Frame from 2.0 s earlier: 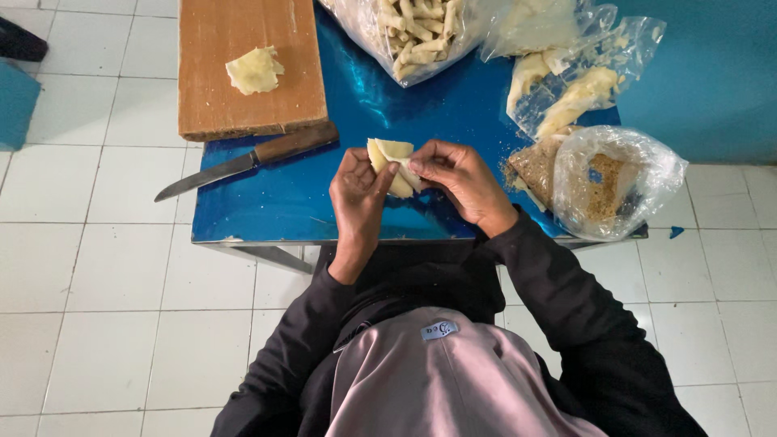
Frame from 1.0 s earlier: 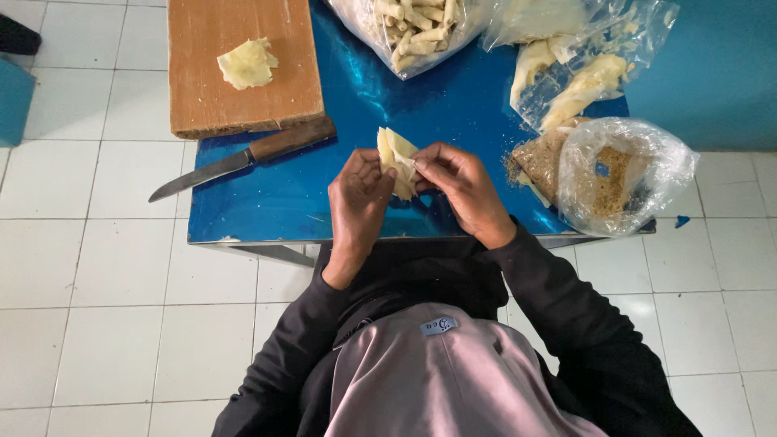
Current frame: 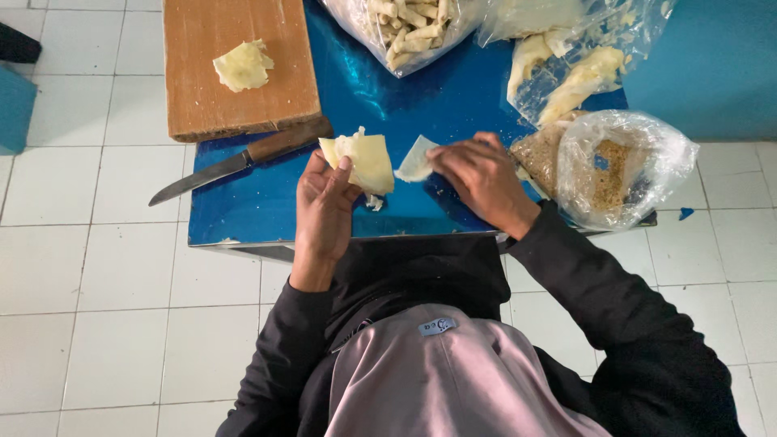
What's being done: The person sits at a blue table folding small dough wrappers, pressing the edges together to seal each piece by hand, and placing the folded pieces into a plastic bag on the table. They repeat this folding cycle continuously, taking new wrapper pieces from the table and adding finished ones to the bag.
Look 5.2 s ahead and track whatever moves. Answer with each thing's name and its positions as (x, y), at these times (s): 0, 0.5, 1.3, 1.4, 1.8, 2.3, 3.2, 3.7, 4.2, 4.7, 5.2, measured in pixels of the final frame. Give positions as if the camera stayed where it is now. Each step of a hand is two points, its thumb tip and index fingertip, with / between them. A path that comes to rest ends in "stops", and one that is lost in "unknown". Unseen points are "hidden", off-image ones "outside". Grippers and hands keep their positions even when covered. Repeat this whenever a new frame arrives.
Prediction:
stack of pale yellow dough wrappers: (363, 161) (372, 158) (332, 171) (332, 172) (326, 171) stops
thin dough wrapper: (416, 160) (439, 159) (439, 159) (439, 159) (439, 159) (433, 155) (439, 158) (433, 159) stops
small torn dough wrapper piece: hidden hidden (477, 138) (479, 139) hidden hidden (490, 176) (490, 183) stops
left hand: (344, 159)/(347, 147) (361, 156)/(367, 151) (323, 156)/(307, 134) (329, 160)/(307, 130) (389, 170)/(399, 133) (434, 208)/(444, 165) (432, 214)/(444, 168) (427, 213)/(424, 167) (429, 215)/(422, 169) (433, 214)/(422, 167) (423, 206)/(415, 159)
right hand: (438, 167)/(434, 163) (384, 177)/(388, 159) (488, 133)/(490, 129) (491, 130)/(491, 126) (428, 181)/(426, 169) (449, 186)/(447, 176) (504, 186)/(490, 181) (554, 81)/(527, 82) (478, 155)/(440, 149) (450, 161)/(416, 143) (640, 157)/(620, 161)

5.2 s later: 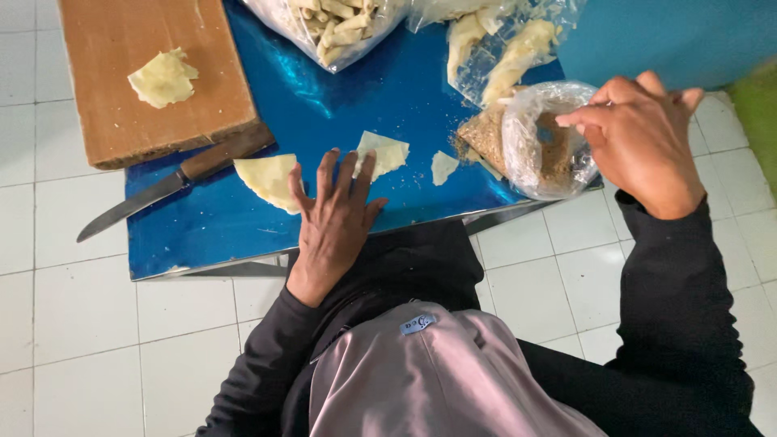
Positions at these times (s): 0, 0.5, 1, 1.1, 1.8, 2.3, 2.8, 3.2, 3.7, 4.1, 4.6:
left hand: (384, 201)/(368, 154) (355, 172)/(345, 166) (356, 165)/(354, 155) (359, 161)/(353, 151) (380, 181)/(371, 153) (374, 166)/(370, 146) (374, 168)/(371, 148) (382, 176)/(376, 157) (375, 154)/(371, 153) (376, 154)/(365, 149) (373, 160)/(364, 147)
right hand: (584, 125)/(566, 131) (538, 152)/(543, 152) (527, 117)/(530, 114) (450, 133)/(452, 129) (430, 160)/(389, 155) (456, 163)/(427, 161) (409, 163)/(398, 142) (397, 155)/(402, 149) (390, 159)/(386, 148) (384, 162)/(384, 151) (382, 156)/(381, 141)

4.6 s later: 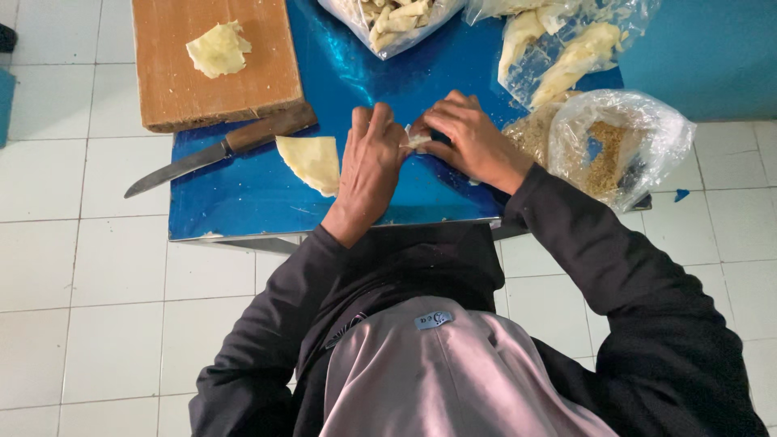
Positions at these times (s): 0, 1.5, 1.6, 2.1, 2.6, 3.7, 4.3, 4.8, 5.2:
stack of pale yellow dough wrappers: (311, 160) (328, 151) (340, 138) (370, 145) (322, 153) (306, 153) stops
thin triangular dough wrapper: hidden hidden hidden hidden (435, 102) (409, 160) stops
left hand: (408, 152)/(401, 137) (321, 146)/(306, 147) (330, 137)/(320, 140) (374, 141)/(359, 142) (317, 142)/(294, 127) (387, 173)/(371, 163) stops
right hand: (418, 149)/(419, 134) (400, 31)/(404, 25) (377, 96)/(380, 86) (393, 141)/(382, 141) (439, 131)/(432, 120) (559, 50)/(530, 49) (552, 55)/(513, 64) (447, 151)/(414, 137) (449, 161)/(409, 139)

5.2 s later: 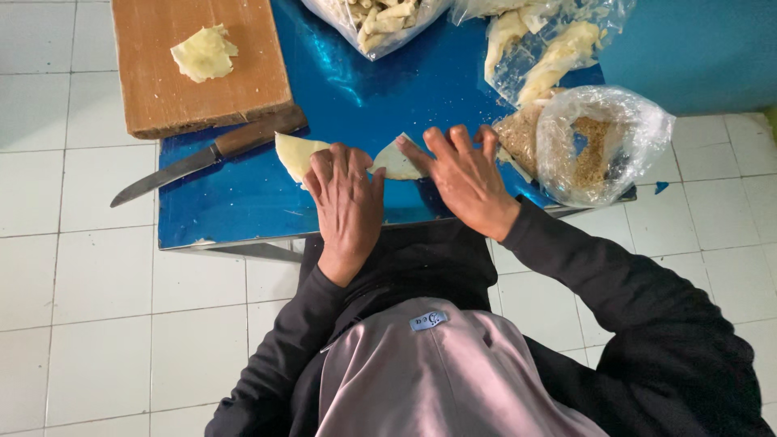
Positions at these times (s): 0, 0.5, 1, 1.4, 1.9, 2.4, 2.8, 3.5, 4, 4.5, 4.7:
thin triangular dough wrapper: (398, 160) (405, 159) (405, 159) (405, 159) (405, 159) (408, 153) stops
left hand: (383, 174)/(367, 162) (372, 169)/(370, 161) (369, 165)/(368, 156) (374, 165)/(368, 156) (382, 164)/(376, 152) (402, 173)/(395, 152) (405, 181)/(400, 153) (408, 177)/(401, 150) (407, 178)/(405, 157) stops
right hand: (439, 160)/(399, 140) (612, 130)/(593, 135) (603, 137)/(589, 126) (583, 138)/(573, 136) (466, 144)/(465, 139) (435, 178)/(409, 161) (470, 183)/(430, 168) (463, 165)/(435, 159) (458, 182)/(438, 163) (459, 190)/(437, 165) (437, 180)/(431, 156)

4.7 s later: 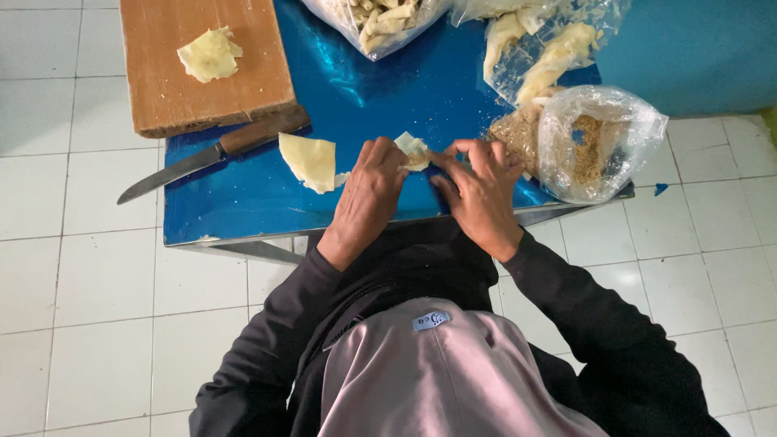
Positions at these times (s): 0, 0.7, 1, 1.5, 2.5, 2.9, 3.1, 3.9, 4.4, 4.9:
stack of pale yellow dough wrappers: (310, 159) (310, 159) (310, 159) (310, 159) (310, 159) (310, 159) (310, 159) (310, 159) (318, 157) (351, 124)
thin triangular dough wrapper: (413, 153) (411, 150) (411, 151) (406, 153) (402, 152) (402, 148) (405, 146) (399, 130) (389, 149) hidden
left hand: (405, 174)/(406, 161) (398, 155)/(404, 153) (399, 154)/(402, 153) (392, 160)/(403, 157) (399, 163)/(399, 151) (395, 163)/(400, 142) (397, 157)/(399, 141) (302, 158)/(262, 146) (311, 155)/(293, 151) (327, 124)/(335, 132)
right hand: (438, 180)/(431, 155) (423, 149)/(431, 152) (419, 156)/(417, 151) (408, 173)/(413, 162) (410, 160)/(413, 154) (412, 155)/(414, 149) (417, 152)/(420, 142) (412, 143)/(403, 129) (402, 142)/(396, 131) (360, 129)/(363, 106)

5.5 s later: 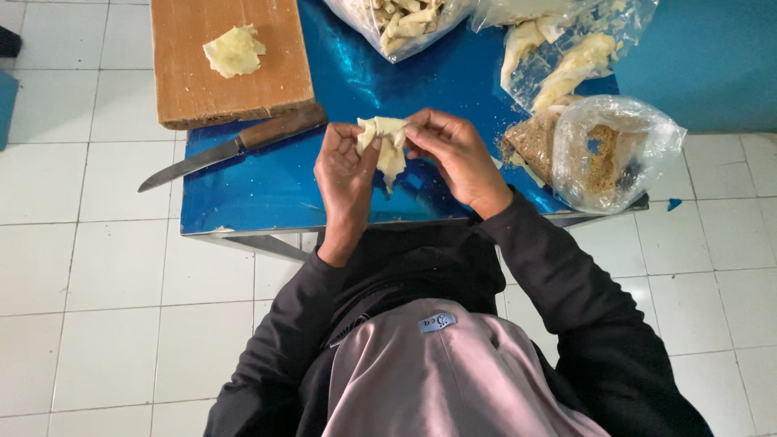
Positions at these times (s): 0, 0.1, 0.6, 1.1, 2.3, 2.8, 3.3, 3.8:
stack of pale yellow dough wrappers: (384, 147) (376, 146) (351, 148) (386, 138) (329, 149) stops
torn thin dough wrapper: (393, 127) (405, 121) (481, 97) (508, 152) stops
thin dough wrapper: hidden hidden hidden hidden (410, 164) (413, 152) (403, 155) (435, 173)
left hand: (378, 139)/(361, 135) (367, 137)/(352, 135) (335, 141)/(323, 129) (355, 148)/(369, 147) (406, 169)/(397, 164) (416, 171)/(401, 156) (409, 159)/(395, 170) (374, 159)/(366, 148)
right hand: (414, 130)/(407, 134) (430, 124)/(423, 128) (497, 104)/(496, 103) (385, 164)/(390, 148) (427, 155)/(418, 157) (427, 159)/(417, 148) (414, 168)/(406, 149) (456, 157)/(442, 153)

